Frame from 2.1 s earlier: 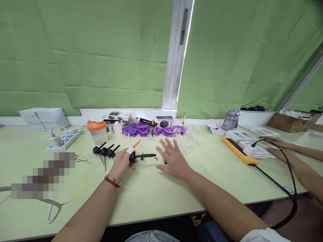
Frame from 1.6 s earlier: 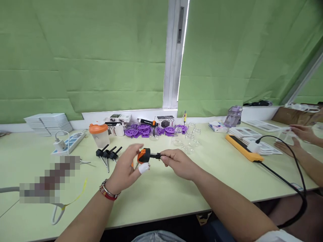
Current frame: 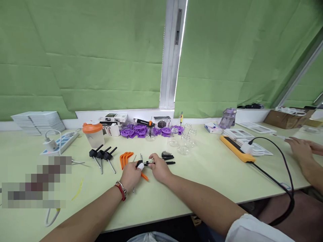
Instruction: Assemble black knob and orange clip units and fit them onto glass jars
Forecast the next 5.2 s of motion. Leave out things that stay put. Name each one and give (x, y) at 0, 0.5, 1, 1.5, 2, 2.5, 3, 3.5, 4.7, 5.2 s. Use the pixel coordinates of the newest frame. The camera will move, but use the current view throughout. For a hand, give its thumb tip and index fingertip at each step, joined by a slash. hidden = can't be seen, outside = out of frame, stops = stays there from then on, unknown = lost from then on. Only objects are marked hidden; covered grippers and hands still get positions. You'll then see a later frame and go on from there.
black knob head with metal spout: (140, 164) (140, 164) (140, 163) (139, 163) (140, 162) (140, 163) (139, 162) (139, 162) (132, 166) hidden
orange lever clip: (144, 177) (145, 176) (145, 176) (145, 176) (144, 176) (144, 175) (144, 175) (144, 174) (133, 182) hidden
black pump tube: (148, 163) (149, 163) (149, 163) (149, 162) (149, 162) (149, 162) (149, 162) (148, 162) (160, 165) (163, 164)
left hand: (143, 166)/(143, 170) (143, 164)/(143, 169) (143, 164)/(143, 169) (143, 163)/(142, 169) (141, 165)/(141, 169) (141, 164)/(142, 168) (141, 165)/(141, 169) (141, 165)/(141, 169) (135, 166)/(130, 169) (141, 172)/(143, 174)
right hand: (151, 165)/(149, 161) (150, 164)/(149, 161) (150, 164)/(150, 162) (150, 164)/(150, 161) (150, 164)/(150, 161) (150, 163)/(150, 161) (150, 163)/(150, 161) (150, 163)/(150, 161) (159, 166)/(160, 166) (163, 166)/(164, 165)

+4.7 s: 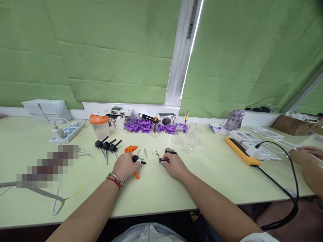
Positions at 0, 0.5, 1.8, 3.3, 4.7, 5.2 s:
orange lever clip: (137, 175) hidden hidden (134, 167) (134, 167) (140, 170)
black pump tube: (164, 160) (166, 160) (166, 158) (175, 161) stops
small metal spring: hidden (159, 162) (159, 161) (168, 147) hidden hidden
left hand: (138, 160)/(134, 162) (145, 166)/(146, 168) (143, 159)/(147, 163) (172, 170)/(173, 160) (173, 170)/(172, 157) (138, 161)/(132, 160)
right hand: (162, 162)/(163, 162) (166, 161)/(167, 161) (163, 161)/(163, 161) (168, 146)/(166, 143) (171, 146)/(169, 143) (155, 150)/(152, 149)

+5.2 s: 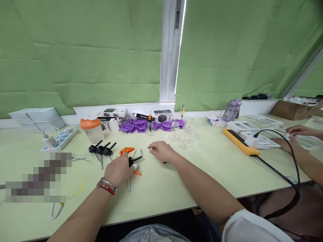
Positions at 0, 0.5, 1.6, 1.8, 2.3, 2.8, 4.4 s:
black knob head with metal spout: (130, 161) (135, 160) (133, 168) (124, 153) (134, 144) (145, 141) (78, 156)
orange lever clip: (137, 173) hidden (132, 165) (122, 162) (126, 152) (126, 154) (129, 153)
left hand: (134, 164)/(128, 163) (131, 166)/(132, 164) (129, 171)/(137, 164) (124, 158)/(128, 152) (126, 155)/(126, 149) (120, 156)/(122, 157) (97, 162)/(100, 159)
right hand: (150, 150)/(148, 149) (143, 163)/(145, 167) (138, 148)/(137, 151) (141, 156)/(139, 158) (139, 146)/(139, 151) (149, 143)/(150, 150) (148, 129)/(147, 121)

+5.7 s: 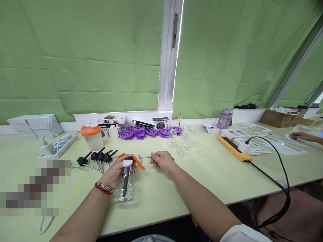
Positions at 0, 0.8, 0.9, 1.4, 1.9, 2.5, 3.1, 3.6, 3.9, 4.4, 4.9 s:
black knob unit with orange clip: (129, 160) (128, 161) (128, 161) (128, 161) (121, 157) (119, 157) (127, 163) (125, 163) (125, 163) (121, 165) (118, 161)
clear glass jar: (125, 187) (125, 186) (125, 187) (125, 186) (126, 179) (126, 177) (143, 164) (141, 164) (141, 164) (139, 166) (148, 162)
black pump tube: (125, 184) (125, 184) (125, 184) (125, 183) (124, 175) (124, 174) (142, 163) (140, 164) (140, 164) (137, 165) (133, 159)
left hand: (134, 162)/(136, 160) (133, 162)/(136, 158) (133, 162)/(136, 159) (134, 162)/(136, 159) (126, 156)/(127, 156) (123, 153)/(127, 155) (129, 153)/(129, 159) (128, 151)/(129, 159) (128, 152)/(128, 159) (126, 152)/(128, 160) (121, 150)/(120, 158)
right hand: (150, 153)/(151, 159) (150, 154)/(152, 159) (150, 154)/(153, 159) (153, 156)/(153, 157) (162, 168)/(155, 168) (157, 158)/(156, 158) (147, 157)/(149, 157) (146, 163)/(146, 150) (147, 160)/(145, 152) (146, 180)/(138, 167) (159, 170)/(152, 156)

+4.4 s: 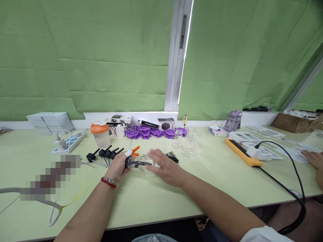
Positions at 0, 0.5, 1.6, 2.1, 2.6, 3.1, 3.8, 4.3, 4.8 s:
black knob unit with orange clip: (128, 162) (125, 158) (134, 160) (142, 158) (145, 167) (145, 167) (144, 165) stops
clear glass jar: (145, 165) (154, 161) (203, 149) stops
black pump tube: (143, 163) (139, 158) (151, 159) (157, 161) (156, 170) (154, 168) (153, 166) stops
left hand: (132, 150)/(134, 158) (128, 148)/(126, 155) (136, 150)/(135, 155) (139, 159)/(140, 150) (149, 170)/(147, 167) (149, 169)/(145, 169) (147, 167)/(145, 168) stops
right hand: (151, 178)/(145, 165) (164, 170)/(158, 155) (179, 163)/(182, 148) (161, 164)/(155, 164) (159, 171)/(157, 166) (156, 169)/(154, 164) (154, 167)/(153, 164) stops

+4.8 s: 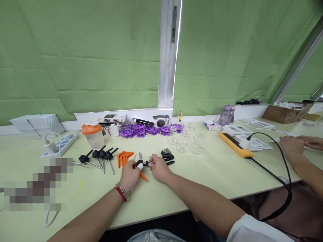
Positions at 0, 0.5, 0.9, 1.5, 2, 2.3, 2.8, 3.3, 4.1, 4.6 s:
black knob unit with orange clip: (139, 163) (139, 163) (139, 164) (139, 163) (139, 163) (138, 164) (137, 167) (131, 169) stops
black pump tube: (148, 163) (148, 163) (149, 164) (148, 163) (149, 164) (149, 163) (162, 162) (165, 165) stops
left hand: (142, 166)/(140, 167) (142, 165)/(139, 167) (141, 166)/(139, 168) (140, 165)/(140, 167) (141, 164)/(138, 167) (140, 165)/(137, 167) (139, 167)/(135, 168) (157, 171)/(157, 171) (149, 168)/(153, 170) (151, 170)/(155, 172)
right hand: (150, 165)/(149, 162) (150, 165)/(149, 162) (150, 164)/(149, 162) (151, 164)/(149, 162) (151, 164)/(149, 162) (150, 165)/(149, 162) (162, 164)/(162, 164) (167, 168)/(166, 167) (164, 166)/(163, 165) (174, 155)/(170, 152)

